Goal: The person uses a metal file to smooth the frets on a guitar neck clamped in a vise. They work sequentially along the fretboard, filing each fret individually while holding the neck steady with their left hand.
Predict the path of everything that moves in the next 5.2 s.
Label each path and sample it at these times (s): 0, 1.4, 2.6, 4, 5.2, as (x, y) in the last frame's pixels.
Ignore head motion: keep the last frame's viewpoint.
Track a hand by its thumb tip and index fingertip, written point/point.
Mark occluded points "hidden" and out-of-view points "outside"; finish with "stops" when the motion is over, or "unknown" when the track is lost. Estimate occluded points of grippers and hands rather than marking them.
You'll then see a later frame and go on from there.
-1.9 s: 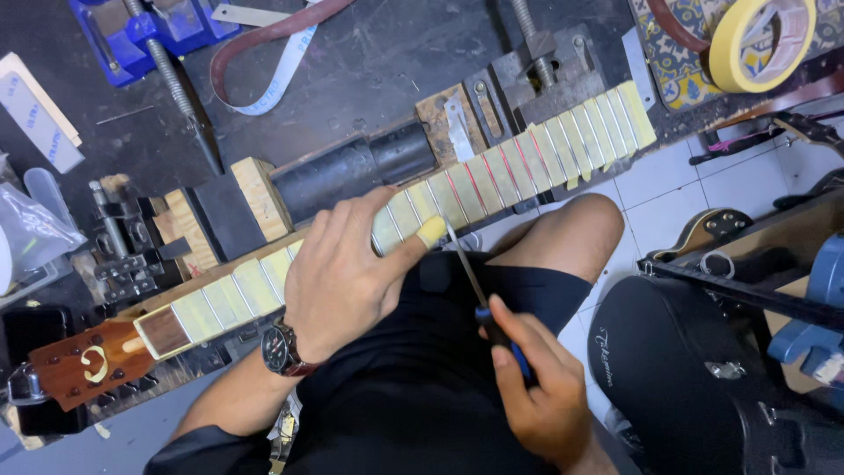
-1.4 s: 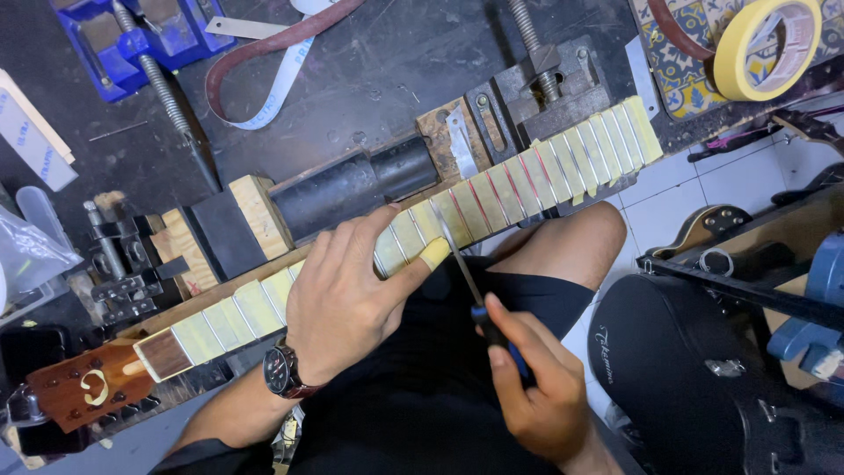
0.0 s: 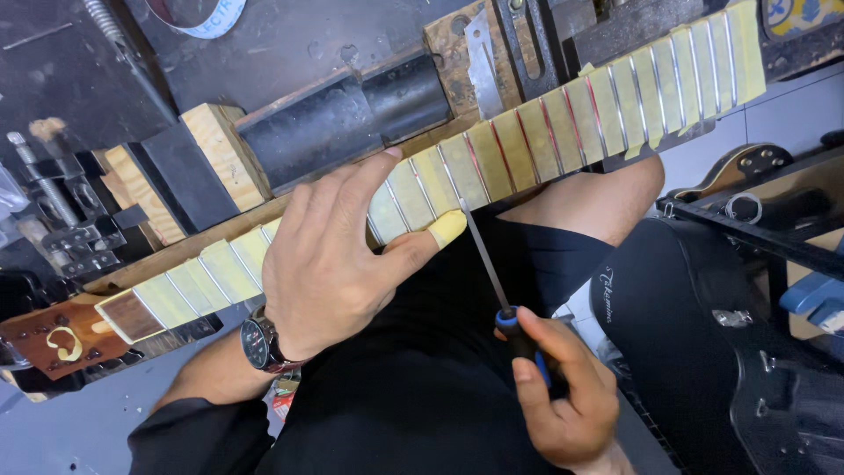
metal file with black and blue handle: (505, 309) (483, 246) (471, 228) (468, 211) (509, 298)
left hand: (431, 230)/(392, 160) (414, 216)/(430, 231) (408, 220)/(437, 201) (411, 206)/(426, 199) (431, 225)/(437, 206)
right hand: (520, 357)/(524, 316) (505, 292)/(502, 241) (486, 284)/(479, 230) (482, 272)/(470, 219) (530, 345)/(524, 292)

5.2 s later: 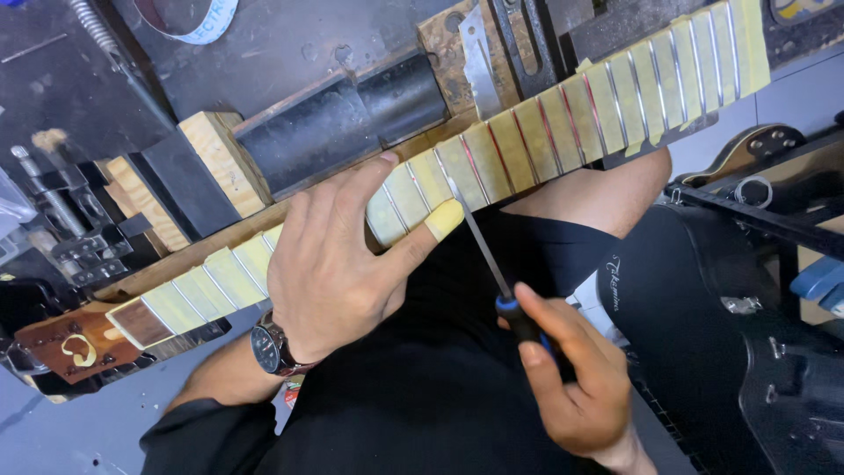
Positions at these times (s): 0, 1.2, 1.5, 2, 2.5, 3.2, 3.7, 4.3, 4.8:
metal file with black and blue handle: (506, 297) (478, 237) (488, 265) (507, 266) (503, 305) (508, 309) (505, 301) (523, 278) (519, 286)
left hand: (426, 228)/(432, 209) (413, 214)/(435, 197) (402, 217)/(442, 195) (417, 222)/(424, 219) (433, 234)/(388, 167) (427, 230)/(388, 163) (438, 231)/(393, 166) (441, 220)/(407, 175) (429, 239)/(443, 246)
right hand: (528, 344)/(522, 290) (503, 286)/(494, 222) (511, 313)/(501, 253) (524, 325)/(528, 259) (518, 352)/(519, 311) (521, 355)/(523, 316) (513, 344)/(515, 311) (526, 330)/(542, 281) (525, 342)/(539, 291)

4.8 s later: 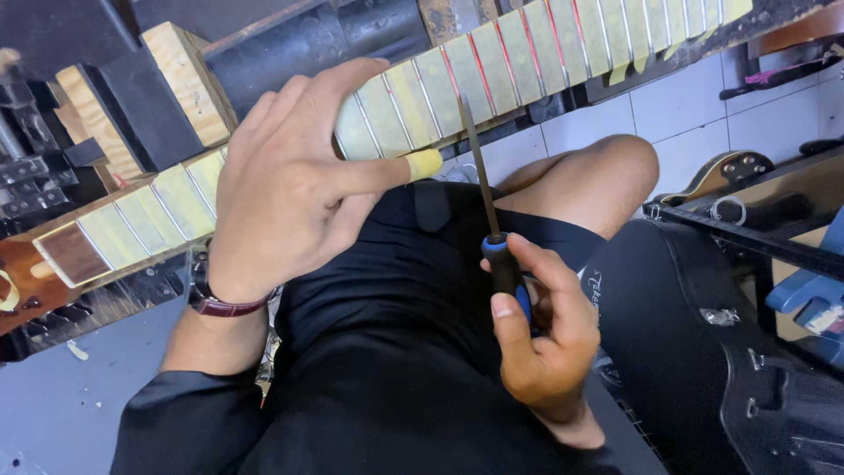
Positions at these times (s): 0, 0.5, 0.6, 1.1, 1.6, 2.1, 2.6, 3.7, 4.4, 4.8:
metal file with black and blue handle: (494, 235) (472, 240) (474, 247) (472, 250) (466, 238) (444, 178) (432, 152) (460, 223) (488, 240) (471, 235)
left hand: (397, 157)/(414, 177) (398, 149)/(401, 155) (396, 150)/(405, 150) (393, 133)/(396, 125) (399, 129)/(409, 114) (371, 121)/(395, 117) (385, 135)/(393, 110) (390, 119)/(394, 100) (401, 133)/(375, 134) (398, 144)/(392, 123)
right hand: (499, 294)/(515, 241) (478, 290)/(479, 249) (476, 293)/(481, 255) (468, 299)/(488, 259) (464, 290)/(485, 244) (444, 236)/(466, 178) (432, 216)/(449, 152) (462, 275)/(481, 227) (486, 293)/(510, 247) (476, 279)/(468, 244)

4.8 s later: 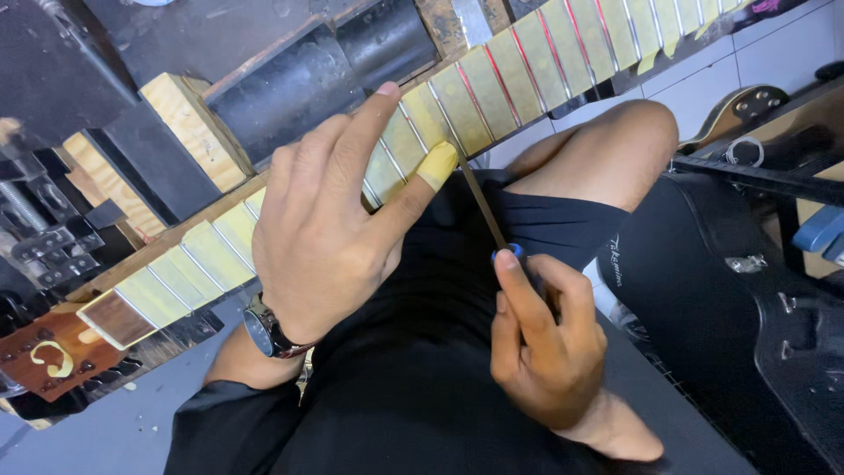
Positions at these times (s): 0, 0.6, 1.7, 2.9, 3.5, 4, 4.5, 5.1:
metal file with black and blue handle: (504, 247) (513, 268) (491, 231) (469, 168) (519, 164) (530, 236) (535, 228) (512, 248)
left hand: (423, 172)/(416, 154) (431, 171)/(395, 113) (413, 162)/(421, 165) (423, 145)/(422, 115) (418, 152)/(416, 150) (436, 156)/(401, 137) (431, 183)/(425, 212) (440, 159)/(394, 117)
right hand: (513, 288)/(504, 259) (517, 319)/(527, 271) (500, 288)/(505, 244) (485, 228)/(490, 170) (536, 230)/(553, 166) (559, 282)/(567, 225) (566, 276)/(567, 222) (528, 294)/(527, 251)

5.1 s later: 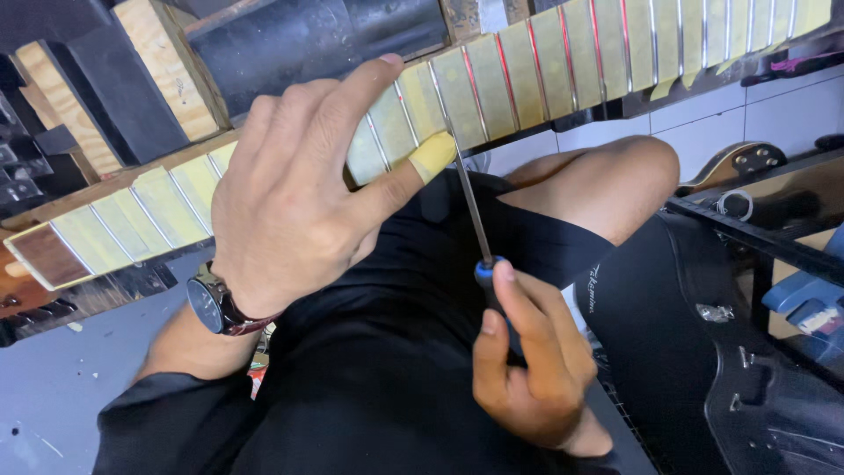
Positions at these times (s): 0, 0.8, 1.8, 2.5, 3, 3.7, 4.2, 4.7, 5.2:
metal file with black and blue handle: (487, 261) (513, 193) (482, 241) (510, 216) (490, 267) (487, 235) (485, 238) (486, 238) (488, 252)
left hand: (428, 155)/(387, 100) (418, 147)/(391, 130) (423, 153)/(417, 105) (417, 149)/(394, 155) (416, 146)/(430, 153) (422, 145)/(397, 79) (427, 147)/(428, 138) (419, 160)/(397, 77) (411, 145)/(399, 170)
right hand: (494, 312)/(502, 267) (531, 256)/(550, 199) (489, 292)/(491, 247) (537, 273)/(543, 213) (515, 320)/(518, 274) (506, 284)/(501, 237) (504, 288)/(504, 240) (498, 292)/(504, 244) (510, 302)/(512, 252)

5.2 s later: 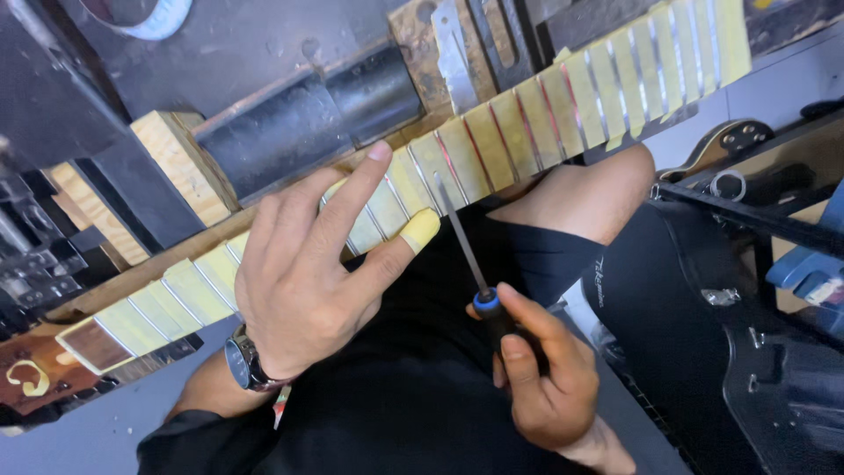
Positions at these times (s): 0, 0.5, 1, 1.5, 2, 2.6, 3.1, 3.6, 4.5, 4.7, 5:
metal file with black and blue handle: (484, 293) (464, 259) (452, 235) (458, 248) (463, 252) (493, 304) (503, 243) (490, 295) (495, 308) (485, 290) (498, 312)
left hand: (401, 222)/(394, 242) (384, 227)/(404, 229) (382, 225)/(405, 225) (376, 229)/(394, 230) (381, 222)/(402, 220) (396, 210)/(400, 222) (409, 212)/(396, 212) (412, 220)/(422, 224) (420, 220)/(399, 201) (422, 219)/(387, 165) (425, 215)/(389, 166)
right hand: (510, 338)/(506, 290) (490, 306)/(484, 252) (476, 290)/(468, 229) (484, 304)/(476, 236) (492, 306)/(484, 243) (517, 353)/(515, 301) (534, 297)/(530, 233) (519, 343)/(507, 288) (518, 353)/(516, 307) (501, 336)/(500, 289) (523, 364)/(518, 310)

